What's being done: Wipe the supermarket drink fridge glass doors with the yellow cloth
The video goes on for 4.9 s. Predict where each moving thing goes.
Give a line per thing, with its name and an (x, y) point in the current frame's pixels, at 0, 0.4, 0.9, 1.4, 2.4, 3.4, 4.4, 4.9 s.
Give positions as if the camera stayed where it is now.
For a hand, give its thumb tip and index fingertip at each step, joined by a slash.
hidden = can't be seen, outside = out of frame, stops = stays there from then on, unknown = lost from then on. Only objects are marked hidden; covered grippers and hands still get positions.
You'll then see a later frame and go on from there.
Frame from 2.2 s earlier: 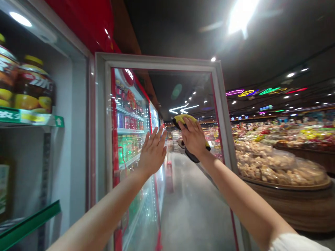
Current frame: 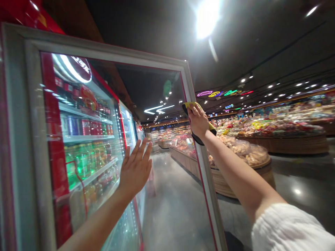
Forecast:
yellow and black cloth: (198, 120) (203, 146) (191, 145) (178, 144) (153, 155) (101, 201) (68, 164) (76, 235)
left hand: (151, 160)/(152, 143) (152, 161)/(152, 144) (142, 167)/(142, 148) (129, 176)/(126, 156) (96, 207)/(91, 188) (37, 249)/(17, 228) (2, 215)/outside outside
right hand: (191, 116)/(187, 109) (196, 144)/(189, 136) (184, 140)/(182, 128) (173, 138)/(168, 132) (146, 161)/(138, 152) (84, 219)/(72, 220) (33, 176)/(5, 173) outside

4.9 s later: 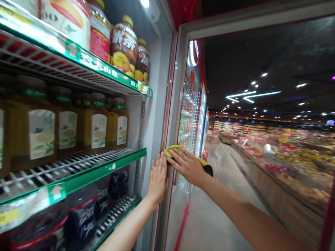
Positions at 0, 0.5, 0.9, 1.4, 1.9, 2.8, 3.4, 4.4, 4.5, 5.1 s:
yellow and black cloth: (186, 159) (195, 142) (204, 139) (210, 151) (224, 140) (257, 154) (290, 181) outside outside outside
left hand: (162, 174)/(166, 156) (174, 156)/(182, 143) (180, 153)/(188, 139) (181, 168)/(193, 154) (192, 150)/(199, 134) (210, 155)/(221, 140) (232, 169)/(250, 156) (290, 178)/(319, 164) (292, 178)/(320, 163) (287, 182)/(311, 167)
right hand: (174, 165)/(167, 159) (181, 147)/(176, 141) (192, 141)/(186, 137) (199, 157)/(191, 152) (218, 145)/(209, 138) (249, 160)/(238, 151) (281, 179)/(276, 161) outside/(322, 138) outside/(324, 129) outside/(332, 139)

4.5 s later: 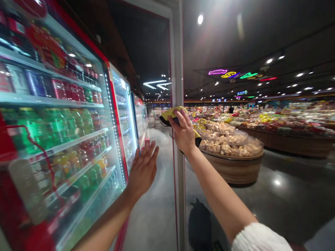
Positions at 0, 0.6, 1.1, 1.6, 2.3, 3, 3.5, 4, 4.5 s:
yellow and black cloth: (180, 123) (179, 137) (171, 139) (171, 156) (146, 181) (150, 167) (135, 179) (101, 194) (54, 217)
left hand: (153, 163)/(160, 147) (150, 168)/(156, 152) (139, 176)/(144, 160) (128, 186)/(131, 169) (107, 203)/(109, 183) (70, 223)/(71, 202) (37, 245)/(36, 222) outside outside
right hand: (175, 127)/(167, 118) (176, 137)/(169, 125) (164, 140)/(159, 126) (165, 159)/(160, 145) (140, 183)/(127, 178) (144, 167)/(137, 155) (130, 181)/(123, 167) (92, 198)/(77, 188) (32, 232)/(11, 227)

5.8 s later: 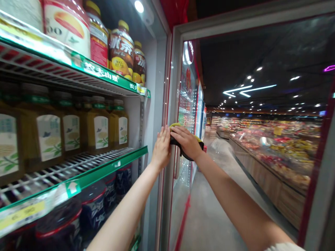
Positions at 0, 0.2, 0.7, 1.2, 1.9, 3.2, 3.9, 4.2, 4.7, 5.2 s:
yellow and black cloth: (184, 139) (184, 142) (188, 177) (194, 176) (206, 159) (241, 175) (266, 198) (290, 183) (286, 185) (312, 190)
left hand: (166, 146)/(170, 129) (164, 149)/(172, 132) (164, 188)/(175, 173) (171, 182)/(180, 168) (175, 181)/(186, 166) (193, 176)/(205, 165) (215, 189)/(230, 180) (220, 192)/(237, 181) (252, 195)/(269, 184) (248, 193)/(266, 182)
right hand: (176, 139)/(167, 134) (176, 141)/(169, 135) (180, 184)/(173, 180) (187, 182)/(179, 175) (191, 164)/(194, 150) (235, 183)/(227, 171) (262, 204)/(268, 190) (286, 197)/(289, 178) (287, 197)/(280, 177) (314, 198)/(301, 182)

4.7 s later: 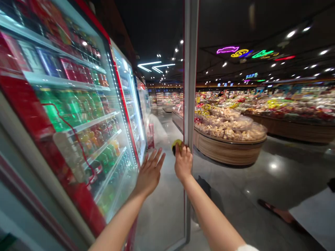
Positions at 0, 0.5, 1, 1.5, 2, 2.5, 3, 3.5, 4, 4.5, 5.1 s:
yellow and black cloth: (179, 148) (189, 146) (187, 136) (178, 144) (176, 152) (168, 162) (177, 173) (176, 173) (170, 168) (155, 172) (140, 178)
left hand: (155, 169)/(165, 154) (154, 168)/(164, 153) (152, 168)/(163, 153) (148, 171)/(155, 158) (150, 171)/(155, 160) (143, 188)/(141, 178) (143, 197)/(141, 186) (143, 199)/(141, 190) (134, 204)/(132, 195) (125, 208)/(125, 199) (118, 217)/(118, 208)
right hand: (180, 156)/(176, 144) (190, 151)/(184, 143) (190, 144)/(184, 134) (180, 154)/(176, 143) (174, 161)/(178, 150) (167, 165)/(166, 158) (177, 176)/(172, 170) (172, 176)/(170, 168) (167, 171)/(165, 163) (153, 177)/(150, 169) (133, 183)/(127, 174)

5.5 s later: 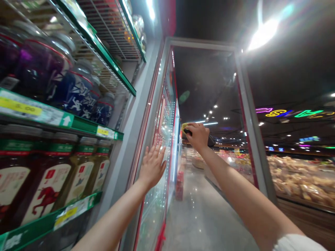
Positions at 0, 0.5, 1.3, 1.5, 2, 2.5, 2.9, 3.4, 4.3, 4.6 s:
yellow and black cloth: (195, 133) (183, 127) (160, 111) (160, 121) (163, 130) (166, 162) (171, 155) (196, 163) (222, 161) (245, 161)
left hand: (164, 160)/(166, 147) (157, 153)/(157, 140) (148, 149)/(149, 137) (147, 153)/(147, 138) (144, 155)/(145, 140) (145, 159)/(146, 143) (154, 154)/(154, 139) (170, 157)/(172, 143) (192, 158)/(195, 146) (197, 161)/(201, 146)
right hand: (187, 133)/(183, 130) (176, 129)/(172, 124) (155, 112)/(149, 105) (155, 126)/(146, 120) (160, 135)/(151, 131) (159, 172)/(152, 168) (159, 163)/(151, 159) (191, 168)/(180, 164) (218, 165)/(206, 157) (239, 164)/(232, 151)

